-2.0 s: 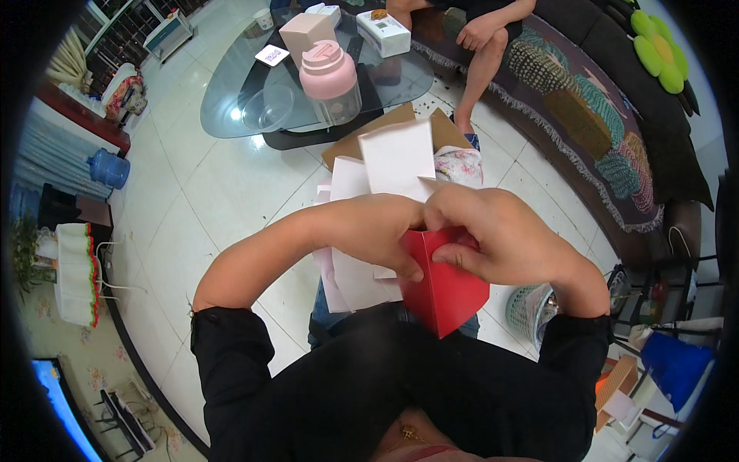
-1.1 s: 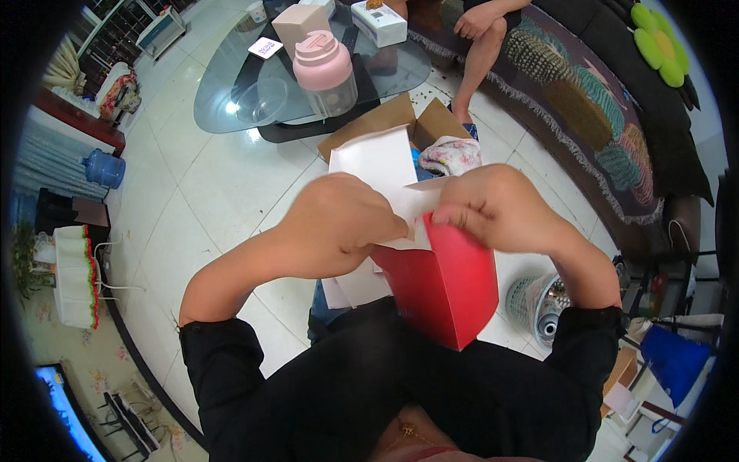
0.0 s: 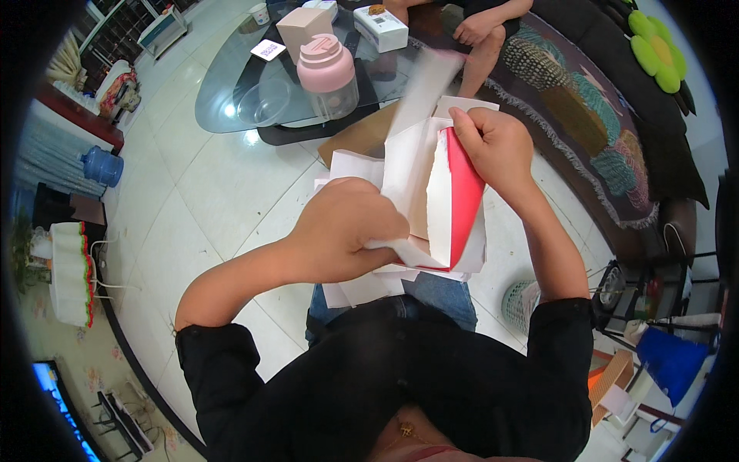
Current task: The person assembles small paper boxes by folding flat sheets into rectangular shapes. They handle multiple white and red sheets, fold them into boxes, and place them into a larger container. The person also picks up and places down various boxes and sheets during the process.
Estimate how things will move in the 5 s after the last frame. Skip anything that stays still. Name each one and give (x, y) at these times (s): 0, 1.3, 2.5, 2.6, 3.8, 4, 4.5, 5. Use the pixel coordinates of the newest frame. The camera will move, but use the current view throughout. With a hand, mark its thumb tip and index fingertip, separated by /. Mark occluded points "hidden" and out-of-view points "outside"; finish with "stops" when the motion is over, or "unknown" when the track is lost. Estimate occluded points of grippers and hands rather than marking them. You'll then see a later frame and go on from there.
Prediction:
red paper box with white inside: (430, 196) (451, 195) (384, 221) (384, 219) (394, 219) (393, 219) (394, 222) (385, 220)
pink paper box with red flower print: (304, 29) (304, 29) (304, 29) (304, 29) (303, 29) (302, 29) (301, 29) outside
left hand: (387, 248)/(397, 234) (337, 259)/(351, 262) (353, 285)/(372, 269) (352, 285)/(370, 268) (311, 36)/(267, 14) (306, 33)/(259, 12) (310, 25)/(264, 14) (325, 24)/outside
right hand: (451, 117)/(461, 136) (538, 106)/(537, 136) (405, 248)/(396, 219) (405, 249)/(396, 219) (383, 282)/(374, 249) (382, 283)/(373, 249) (382, 287)/(373, 249) (380, 279)/(370, 247)

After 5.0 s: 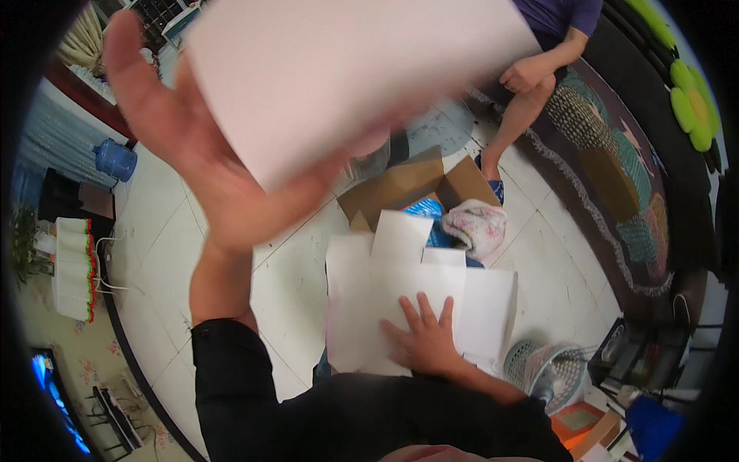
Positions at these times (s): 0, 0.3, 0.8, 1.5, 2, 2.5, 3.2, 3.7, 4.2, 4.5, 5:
red paper box with white inside: (404, 295) (397, 334) (423, 340) stops
pink paper box with red flower print: (346, 75) (478, 287) (409, 332) (404, 392) (404, 397) (419, 407) (411, 438) (401, 397) (391, 400) (387, 393) (381, 325)
left hand: (368, 135)/(160, 11) (434, 321)/(483, 241) (415, 367)/(471, 374) (397, 421)/(413, 354) (406, 427)/(435, 372) (383, 430)/(428, 373) (407, 457)/(437, 412) (417, 349)/(445, 277) (381, 336)/(408, 295) (376, 332)/(397, 297) (349, 250)/(369, 227)
right hand: (392, 354)/(386, 322) (397, 352)/(393, 324) (462, 361)/(489, 309) (429, 435)/(429, 391) (432, 416)/(440, 369) (445, 427)/(457, 409) (490, 443)/(503, 400) (461, 421)/(432, 401) (436, 428)/(428, 409) (468, 439)/(457, 422) (455, 363)/(447, 342)

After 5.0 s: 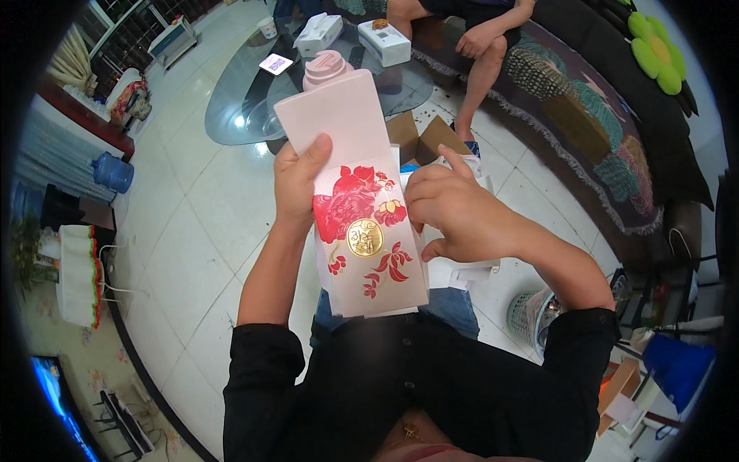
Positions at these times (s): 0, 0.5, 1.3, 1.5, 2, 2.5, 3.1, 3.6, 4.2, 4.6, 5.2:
pink paper box with red flower print: (358, 214) (344, 193) (341, 197) (350, 190) (360, 182) (374, 196) (337, 231) (385, 204) (409, 234) (420, 234) (428, 247)
left hand: (323, 135)/(338, 127) (282, 130)/(289, 122) (283, 133)/(290, 119) (274, 126)/(284, 114) (297, 113)/(306, 105) (317, 123)/(332, 112) (340, 141)/(364, 133) (345, 161)/(347, 102) (385, 233)/(411, 204) (395, 213)/(381, 183) (382, 220)/(378, 217)
right hand: (436, 255)/(422, 230) (433, 256)/(462, 239) (396, 274)/(392, 253) (394, 260)/(401, 244) (395, 252)/(417, 243) (423, 271)/(425, 251) (396, 201)/(383, 167) (410, 187)/(413, 179) (417, 233)/(411, 216) (428, 217)/(434, 209) (430, 176)/(442, 186)

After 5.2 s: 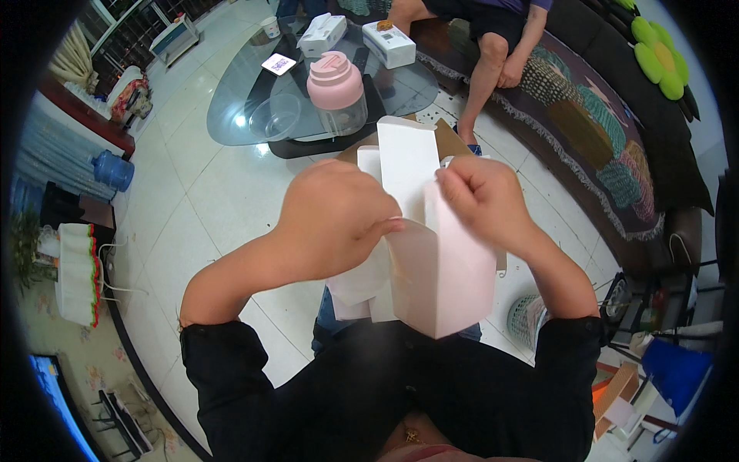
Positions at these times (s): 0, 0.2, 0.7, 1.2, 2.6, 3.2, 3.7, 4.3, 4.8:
pink paper box with red flower print: (436, 254) (441, 237) (442, 229) (452, 227) (453, 202) (402, 241) (396, 243) stops
stack of flattened white paper boxes: (351, 308) (351, 308) (351, 308) (351, 308) (351, 308) (351, 308) (351, 308) (351, 308) (408, 238)
left hand: (391, 227)/(387, 224) (370, 246)/(386, 243) (383, 248)/(403, 233) (417, 270)/(423, 249) (330, 256)/(337, 251) (318, 266)/(323, 260) (322, 254)/(334, 245) (353, 272)/(360, 249) (357, 250)/(333, 219)
right hand: (440, 183)/(451, 193) (453, 158)/(461, 171) (431, 150)/(446, 161) (451, 129)/(467, 152) (573, 125)/(565, 164) (473, 225)/(462, 189) (454, 234)/(441, 203) (424, 291)/(414, 248) (449, 244)/(475, 219)

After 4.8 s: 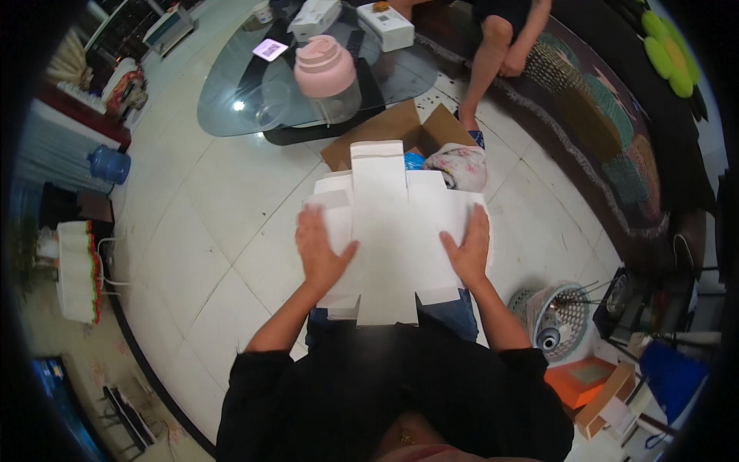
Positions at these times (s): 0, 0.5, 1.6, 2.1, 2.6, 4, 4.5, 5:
pink paper box with red flower print: (389, 237) (396, 226) (385, 173) (369, 149) (361, 139) hidden hidden hidden
stack of flattened white paper boxes: (389, 248) (423, 228) (332, 253) (296, 216) (216, 209) (445, 196) (397, 162) (376, 188)
left hand: (348, 244)/(323, 214) (330, 247)/(330, 228) (305, 219)/(322, 189) (332, 208)/(323, 182) (327, 214)/(321, 183) (312, 197)/(328, 162) (288, 183)/(306, 162) (308, 210)/(325, 204)
right hand: (444, 237)/(472, 210) (498, 244)/(489, 225) (509, 161)/(492, 154) (446, 199)/(449, 177) (470, 225)/(446, 183) (489, 276)/(475, 235) (473, 233)/(449, 196) (479, 196)/(450, 185)

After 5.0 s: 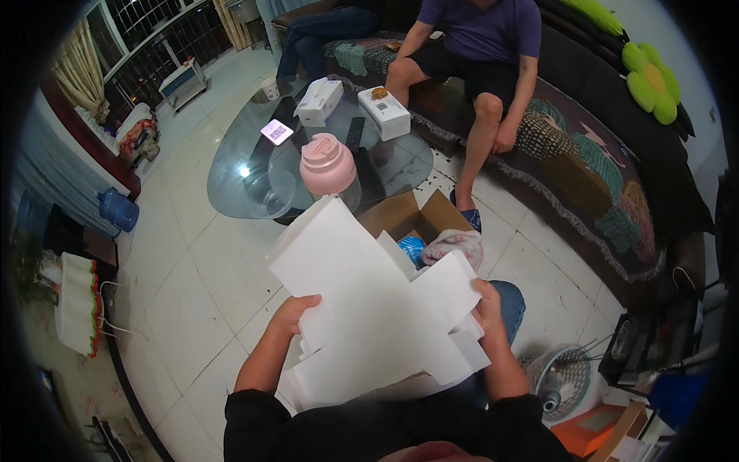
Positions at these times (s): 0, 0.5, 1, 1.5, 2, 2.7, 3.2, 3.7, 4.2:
stack of flattened white paper boxes: (375, 312) (339, 290) (378, 287) (414, 297) (449, 322) (364, 196) (414, 245) (372, 258) (363, 320)
brown plastic stool: hidden hidden hidden hidden hidden (392, 368) (378, 401) (383, 428) (386, 444)
left hand: (314, 297)/(330, 291) (290, 316)/(305, 310) (315, 300)/(345, 288) (341, 289)/(373, 290) unknown
right hand: (475, 284)/(448, 274) (415, 305)/(413, 291) (446, 323)/(429, 299) (471, 333)/(465, 316) (499, 355)/(491, 340) (434, 414)/(427, 413) (402, 396)/(394, 398) (390, 432)/(384, 434) outside

